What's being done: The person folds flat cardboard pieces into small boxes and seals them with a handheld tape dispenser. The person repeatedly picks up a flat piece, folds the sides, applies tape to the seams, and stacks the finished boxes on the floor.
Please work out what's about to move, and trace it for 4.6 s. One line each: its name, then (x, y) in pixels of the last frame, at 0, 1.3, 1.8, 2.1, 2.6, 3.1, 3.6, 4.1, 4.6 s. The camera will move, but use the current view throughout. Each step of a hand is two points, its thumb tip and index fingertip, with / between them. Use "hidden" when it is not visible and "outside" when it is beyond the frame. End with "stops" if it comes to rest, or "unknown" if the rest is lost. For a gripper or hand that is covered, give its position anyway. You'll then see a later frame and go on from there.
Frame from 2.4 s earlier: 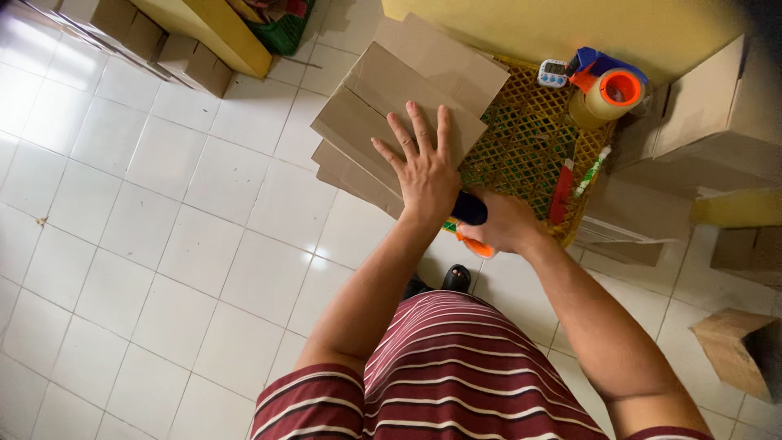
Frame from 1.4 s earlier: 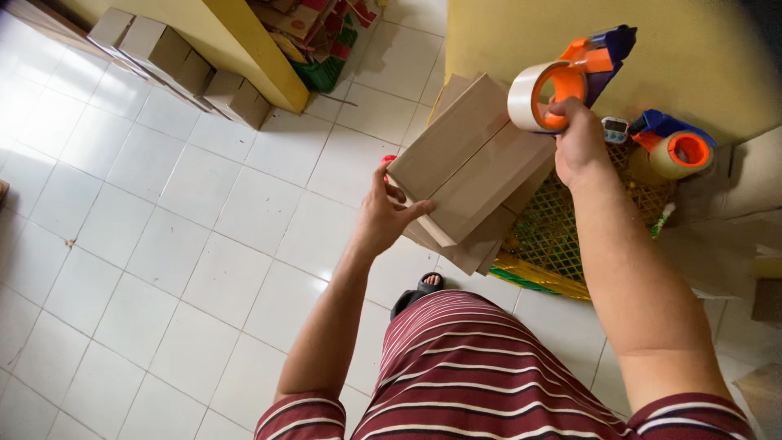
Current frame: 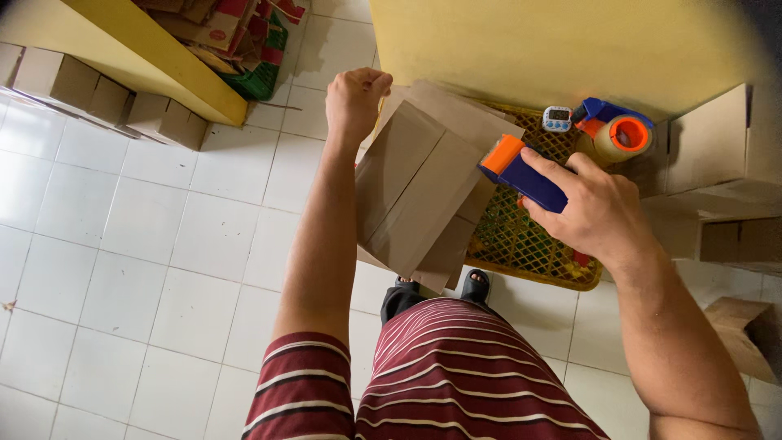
small cardboard box: (418, 186) (404, 184) (410, 178) (414, 181) (423, 176) (448, 135) (428, 172) (414, 170) (414, 170)
orange and navy tape dispenser: (523, 174) (529, 197) (532, 208) (532, 208) (532, 208) (532, 208) (532, 208) (549, 201) (540, 218)
left hand: (386, 79)/(386, 84) (415, 103)/(398, 99) (412, 95)/(384, 110) (417, 97)/(407, 104) (394, 84)/(397, 80) (355, 69)/(357, 96) (391, 221)/(362, 237) (438, 219)/(417, 218) (496, 159)/(504, 177)
right hand: (524, 203)/(527, 151) (515, 221)/(529, 191) (469, 137)/(480, 126) (472, 111)/(478, 119) (441, 116)/(461, 78) (527, 171)/(554, 142) (558, 98)/(550, 94) (555, 211)/(579, 185) (512, 233)/(566, 190)

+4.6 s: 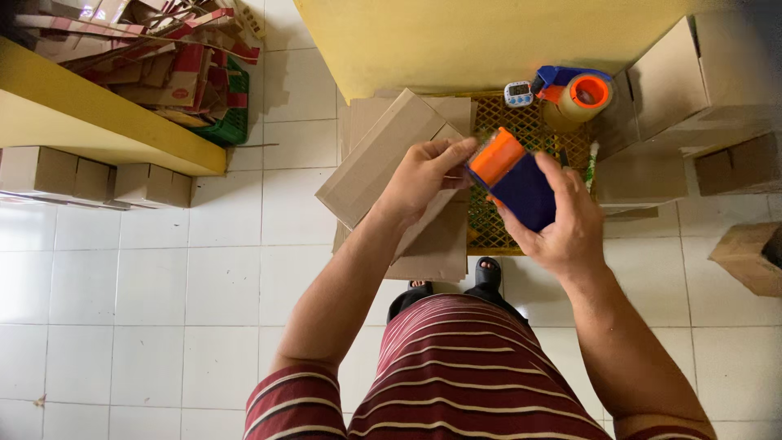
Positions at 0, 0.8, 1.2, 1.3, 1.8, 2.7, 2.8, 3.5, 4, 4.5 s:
small cardboard box: (389, 165) (411, 173) (407, 177) (409, 178) (404, 177) (405, 162) (405, 163) (403, 156) (430, 132) (771, 104)
orange and navy tape dispenser: (513, 180) (513, 162) (510, 169) (522, 188) (516, 178) hidden hidden (520, 198) stops
left hand: (467, 140)/(479, 155) (405, 82)/(380, 75) (423, 99)/(406, 96) (420, 99)/(405, 96) (408, 93)/(393, 93) (376, 84)/(364, 95) (373, 85)/(367, 96) (353, 85)/(346, 70) (411, 47)/(382, 38) (700, 138)/(654, 105)
right hand: (498, 204)/(535, 151) (520, 197)/(519, 143) (519, 209)/(519, 157) (527, 222)/(524, 169) (504, 205)/(516, 174) (432, 82)/(439, 91) (435, 83)/(441, 90) (364, 280)/(356, 210) (460, 240)/(463, 260) outside

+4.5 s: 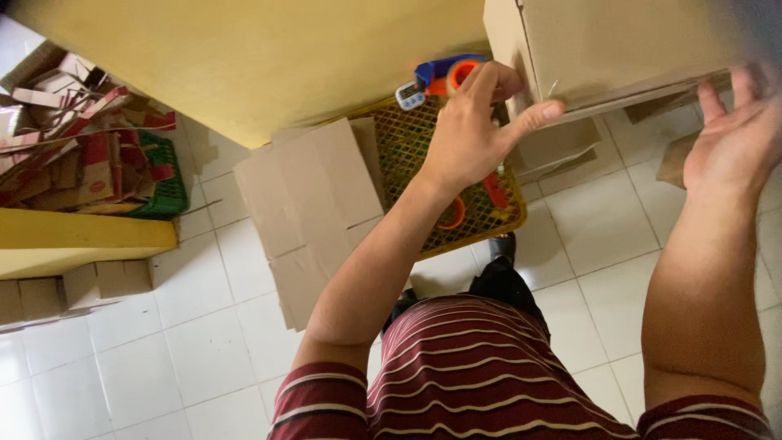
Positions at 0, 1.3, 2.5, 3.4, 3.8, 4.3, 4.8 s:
small cardboard box: (623, 51) (569, 18) stops
small cardboard box: (312, 214) (312, 214) (312, 214) (330, 205) (337, 261) (344, 258) (351, 260)
left hand: (557, 116)/(514, 90) (489, 121)/(469, 139) (315, 255)/(284, 264) (352, 254)/(326, 240) (276, 185)/(209, 166) (268, 201)/(199, 179) (260, 215)/(177, 191)
right hand: outside/(776, 48) (599, 86)/(598, 87) (467, 203)/(460, 193) (392, 255)/(364, 195) (405, 295)/(355, 256) (395, 256)/(369, 238) (398, 243)/(370, 230)

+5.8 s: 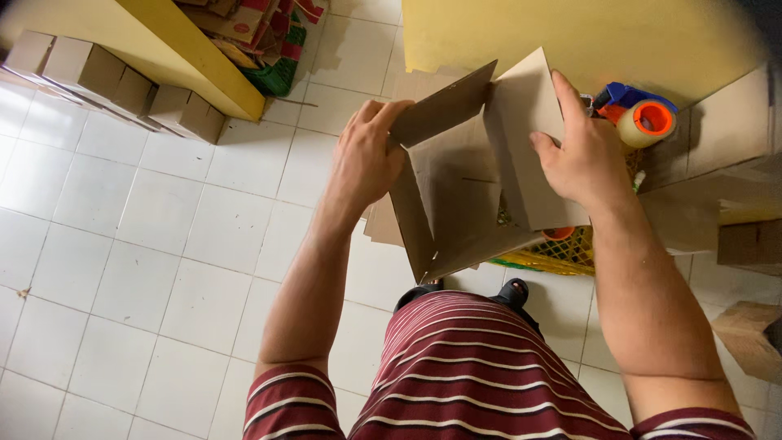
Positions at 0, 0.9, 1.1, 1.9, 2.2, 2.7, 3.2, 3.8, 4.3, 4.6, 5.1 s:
small cardboard box: (470, 165) (481, 152) (476, 152) (452, 154) (457, 161) (458, 154) (447, 154) (444, 177) (436, 172) stops
orange and navy tape dispenser: (558, 231) (558, 231) (558, 231) (558, 231) (558, 231) (558, 231) (546, 202) (481, 146) (427, 108) (413, 95) (395, 79)
left hand: (389, 149)/(406, 106) (426, 137)/(419, 149) (467, 99)/(455, 100) (423, 101)/(410, 114) (438, 111)/(410, 118) (420, 93)/(414, 113) (414, 88)/(406, 106) (418, 89)/(407, 104) (436, 93)/(438, 120) (442, 112)/(453, 134) (410, 68)/(405, 82)
right hand: (532, 137)/(557, 71) (452, 239)/(454, 178) (445, 226)/(459, 173) (473, 173)/(478, 133) (445, 92)/(463, 55) (512, 64)/(518, 52) (546, 217)/(578, 188) (463, 163)/(493, 102) (462, 178)/(490, 126) (452, 182)/(481, 128) (441, 168)/(457, 114)

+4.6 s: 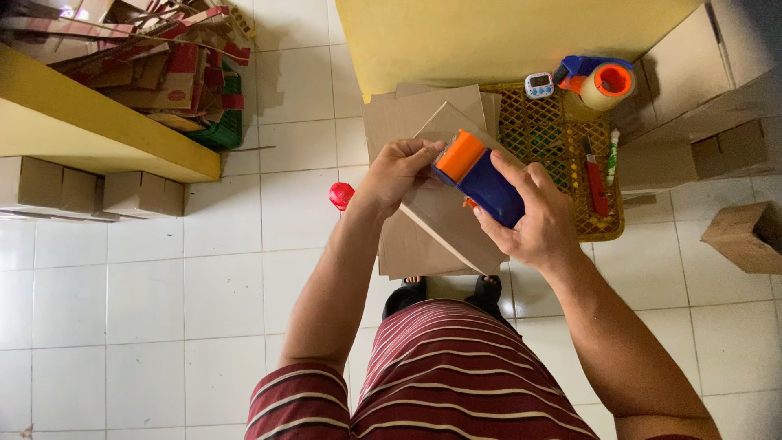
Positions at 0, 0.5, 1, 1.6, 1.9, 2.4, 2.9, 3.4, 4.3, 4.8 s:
small cardboard box: (452, 202) (452, 202) (452, 202) (463, 176) (466, 177) (465, 174) (455, 167) (467, 182) (448, 180) (448, 180)
orange and navy tape dispenser: (479, 177) (456, 168) (464, 177) (543, 243) (533, 242) (563, 268) (531, 248) (522, 212) (537, 160) (539, 156)
left hand: (441, 139)/(454, 154) (392, 100)/(389, 114) (405, 121)/(404, 141) (421, 124)/(404, 148) (453, 153)/(408, 101) (513, 217)/(468, 143) (492, 190)/(485, 138) (422, 143)/(378, 121) (432, 155)/(446, 153) (444, 87)/(437, 89)
right hand: (476, 206)/(495, 151) (461, 196)/(462, 140) (467, 205)/(468, 156) (543, 267)/(546, 220) (533, 265)/(542, 226) (546, 282)/(553, 244) (522, 257)/(537, 206) (524, 234)/(511, 212) (527, 190)/(562, 145) (537, 185)/(547, 136)

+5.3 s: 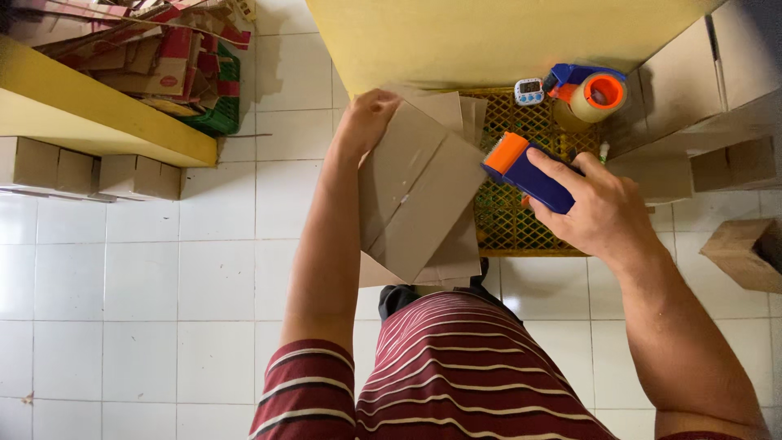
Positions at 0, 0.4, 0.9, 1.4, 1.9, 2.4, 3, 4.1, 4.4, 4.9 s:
small cardboard box: (418, 186) (416, 196) (415, 187) (397, 184) (399, 182) (409, 178) (393, 164) (405, 169) stops
orange and navy tape dispenser: (529, 172) (525, 181) (508, 182) (514, 185) hidden hidden (493, 202) (526, 190) (560, 181) (524, 189)
left hand: (398, 96)/(388, 96) (424, 112)/(397, 111) (426, 107)/(405, 108) (383, 94)/(363, 104) (387, 103)/(377, 109) (378, 91)/(371, 87) (368, 75)/(371, 91) (413, 209)/(393, 213) (503, 157)/(499, 150) (481, 113)/(479, 116)
right hand: (532, 202)/(531, 154) (531, 212)/(534, 165) (509, 220)/(505, 173) (507, 201)/(522, 176) (450, 109)/(453, 111) (459, 100)/(459, 93) (420, 236)/(400, 213) (524, 212)/(551, 182) (538, 217)/(591, 180) (517, 220)/(540, 176)

